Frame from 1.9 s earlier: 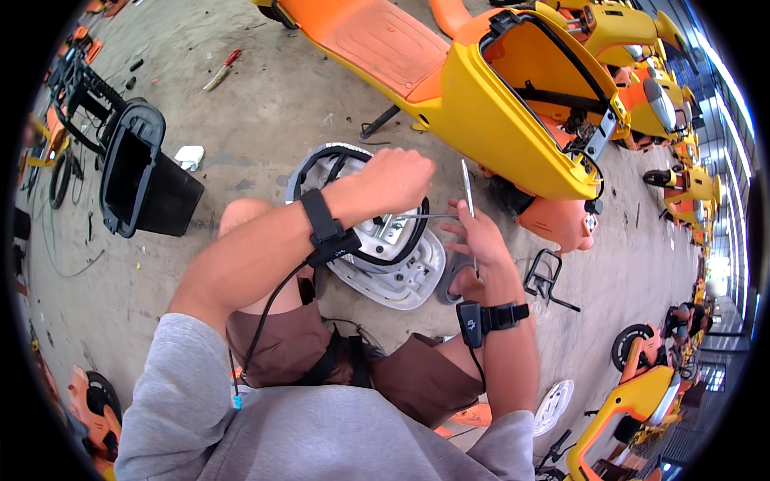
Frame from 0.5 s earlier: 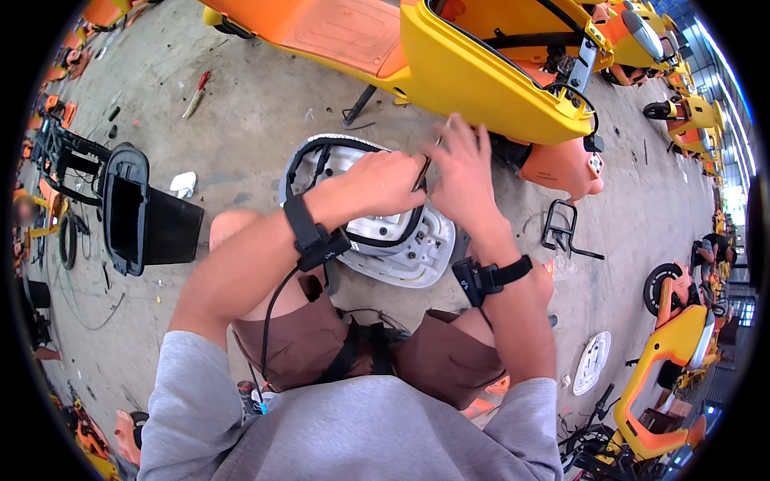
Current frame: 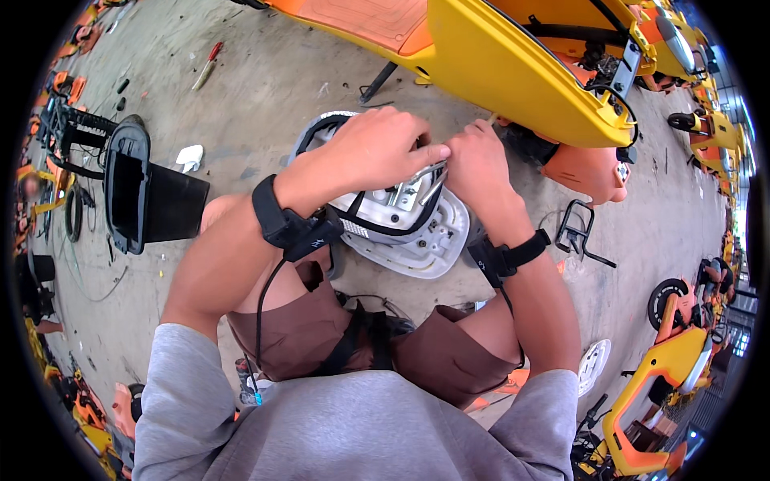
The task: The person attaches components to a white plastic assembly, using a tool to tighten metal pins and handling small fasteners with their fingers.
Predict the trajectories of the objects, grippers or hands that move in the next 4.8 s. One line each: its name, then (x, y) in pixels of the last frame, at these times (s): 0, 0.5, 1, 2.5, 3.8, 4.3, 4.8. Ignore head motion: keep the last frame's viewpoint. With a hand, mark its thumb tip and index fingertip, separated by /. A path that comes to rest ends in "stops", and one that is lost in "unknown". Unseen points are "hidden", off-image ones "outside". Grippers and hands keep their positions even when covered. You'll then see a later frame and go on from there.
silver T-handle socket wrench: (440, 162) (430, 162) (424, 163) (437, 137) (440, 152) (440, 160) (435, 162)
left hand: (439, 155)/(418, 148) (421, 159)/(413, 143) (408, 174)/(402, 160) (421, 165)/(421, 152) (446, 190)/(414, 163) (427, 174)/(405, 154) (414, 167)/(395, 155)
right hand: (453, 160)/(452, 161) (443, 168)/(447, 164) (428, 167)/(436, 164) (445, 109)/(424, 137) (449, 143)/(437, 134) (456, 145)/(453, 145) (450, 144)/(449, 144)

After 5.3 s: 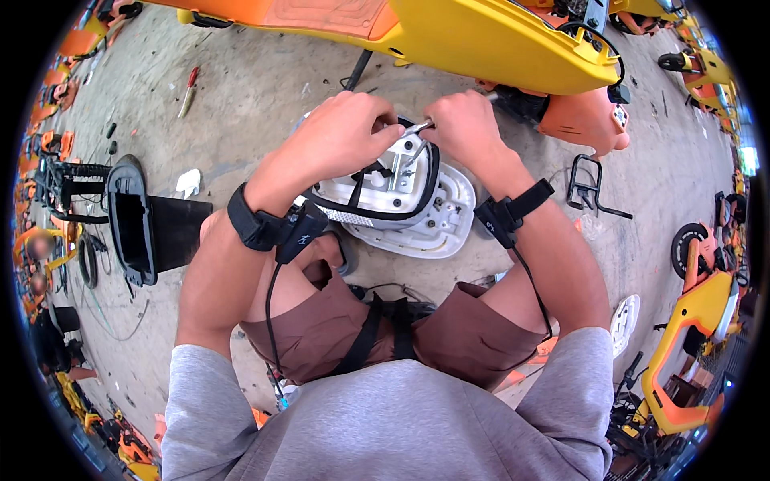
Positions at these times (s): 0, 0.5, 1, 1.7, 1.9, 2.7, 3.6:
silver T-handle socket wrench: (425, 129) (424, 137) (438, 139) (432, 138) (440, 131) (434, 150) (433, 148)
left hand: (399, 130)/(387, 128) (387, 111)/(410, 94) (396, 78)/(405, 74) (406, 88)/(403, 86) (410, 91)/(406, 90) (423, 94)/(407, 102) (421, 96)/(408, 97)
right hand: (431, 134)/(438, 128) (432, 140)/(434, 131) (445, 141)/(454, 136) (445, 137)/(442, 129) (448, 126)/(449, 122) (420, 172)/(454, 156) (404, 118)/(450, 149)

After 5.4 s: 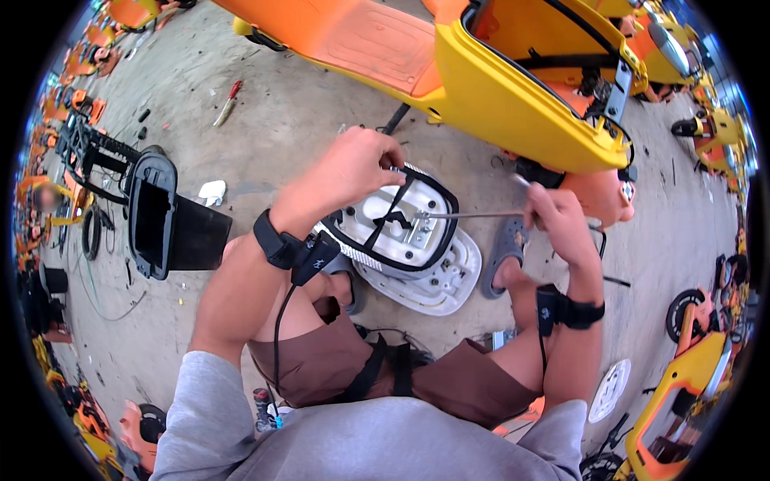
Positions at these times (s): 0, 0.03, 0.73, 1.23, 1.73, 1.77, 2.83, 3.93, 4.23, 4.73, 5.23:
silver T-handle socket wrench: (499, 215) (499, 215) (525, 209) (525, 210) (516, 206) (517, 206) (496, 206) (401, 173) (404, 168) (402, 167) (393, 166)
left hand: (401, 179)/(395, 165) (399, 179)/(394, 165) (389, 180)/(393, 168) (386, 185)/(393, 171) (378, 185)/(390, 169) (378, 184)/(390, 168) (379, 193)/(387, 183) (373, 208)/(379, 198) (377, 208)/(383, 200) (378, 206)/(385, 199) (364, 201)/(370, 194)
right hand: (532, 183)/(529, 225) (546, 184)/(537, 229) (638, 210)/(590, 241) (633, 208)/(581, 240) (621, 200)/(571, 232) (621, 200)/(571, 231) (571, 181)/(533, 223) (417, 168)/(422, 174) (418, 166)/(424, 172) (414, 166)/(421, 171) (405, 161)/(410, 174)

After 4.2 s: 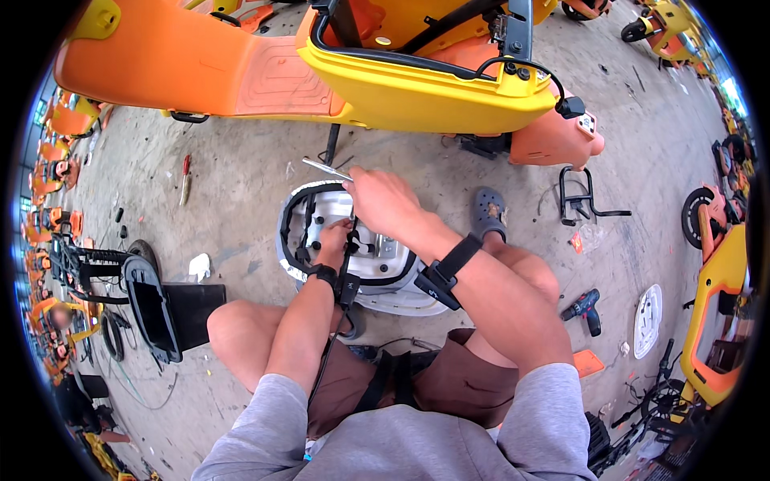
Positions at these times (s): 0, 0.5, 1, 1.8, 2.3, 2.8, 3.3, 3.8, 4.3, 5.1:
silver T-handle socket wrench: (351, 186) (348, 187) (339, 189) (333, 186) (329, 188) (329, 197) (320, 187) (323, 188) stops
left hand: (347, 230)/(352, 219) (346, 228)/(351, 219) (332, 228)/(336, 219) (343, 210)/(338, 193) (315, 194)/(316, 180) (321, 183)/(318, 175) (312, 178)/(313, 164) (320, 180)/(324, 170) (316, 181)/(317, 174) (318, 182)/(321, 166)
right hand: (349, 188)/(359, 190) (345, 189)/(356, 190) (332, 189)/(346, 197) (329, 183)/(338, 179) (336, 183)/(340, 177) (328, 203)/(334, 198) (341, 180)/(340, 170) (338, 179)/(339, 169) (334, 196)/(340, 190) (335, 183)/(339, 183)

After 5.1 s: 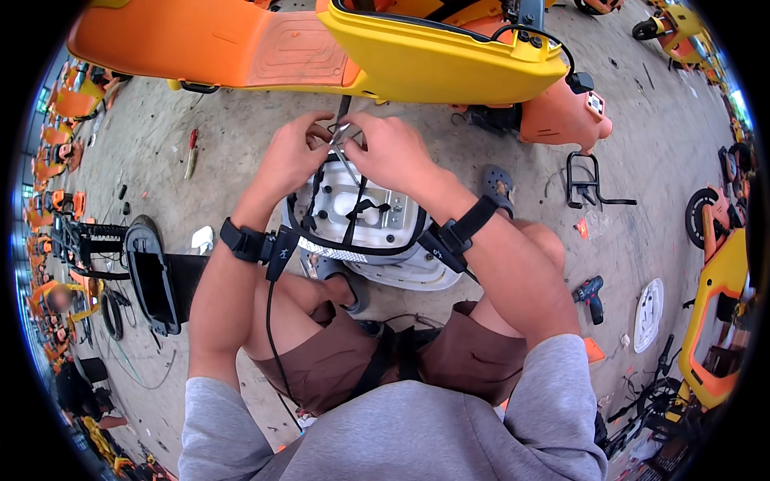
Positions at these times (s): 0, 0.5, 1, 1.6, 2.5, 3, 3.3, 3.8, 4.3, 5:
left hand: (328, 144)/(332, 130) (332, 149)/(331, 145) (327, 148)/(329, 136) (323, 136)/(322, 126) (325, 131)/(322, 122) (320, 138)/(321, 128) (312, 131)/(317, 115) (308, 133)/(311, 123) (323, 137)/(320, 115) (336, 148)/(333, 139)
right hand: (346, 144)/(350, 146) (346, 163)/(358, 164) (355, 151)/(363, 150) (342, 152)/(353, 155) (337, 141)/(337, 127) (335, 145)/(337, 134) (342, 139)/(341, 129) (340, 141)/(342, 129) (334, 143)/(337, 133) (351, 174)/(353, 169)

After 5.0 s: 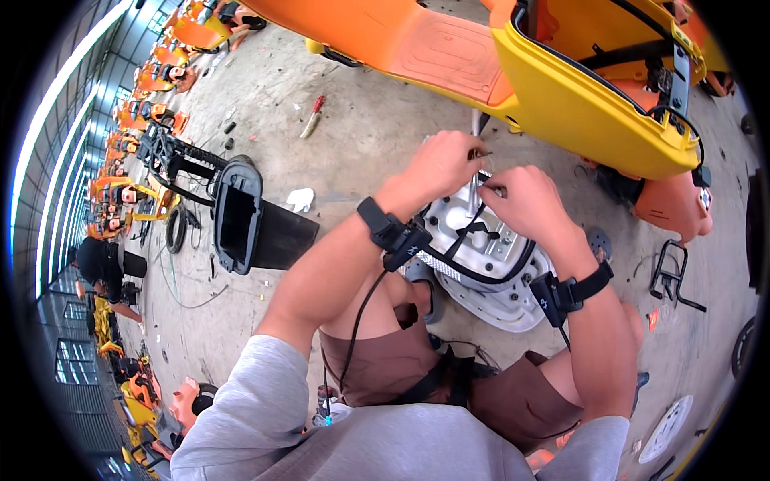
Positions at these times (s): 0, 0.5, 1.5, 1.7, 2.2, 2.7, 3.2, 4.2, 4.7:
silver T-handle socket wrench: (479, 178) (478, 165) (481, 172) (475, 176) (485, 162) (482, 174) (483, 172) (473, 162) (483, 163)
right hand: (489, 193)/(491, 189) (504, 160)/(504, 157) (496, 179)/(502, 181) (490, 183)/(493, 182) (489, 171)/(502, 177) (505, 170)/(509, 173) (493, 184)/(500, 184) (493, 170)/(495, 169) (498, 175)/(501, 174)

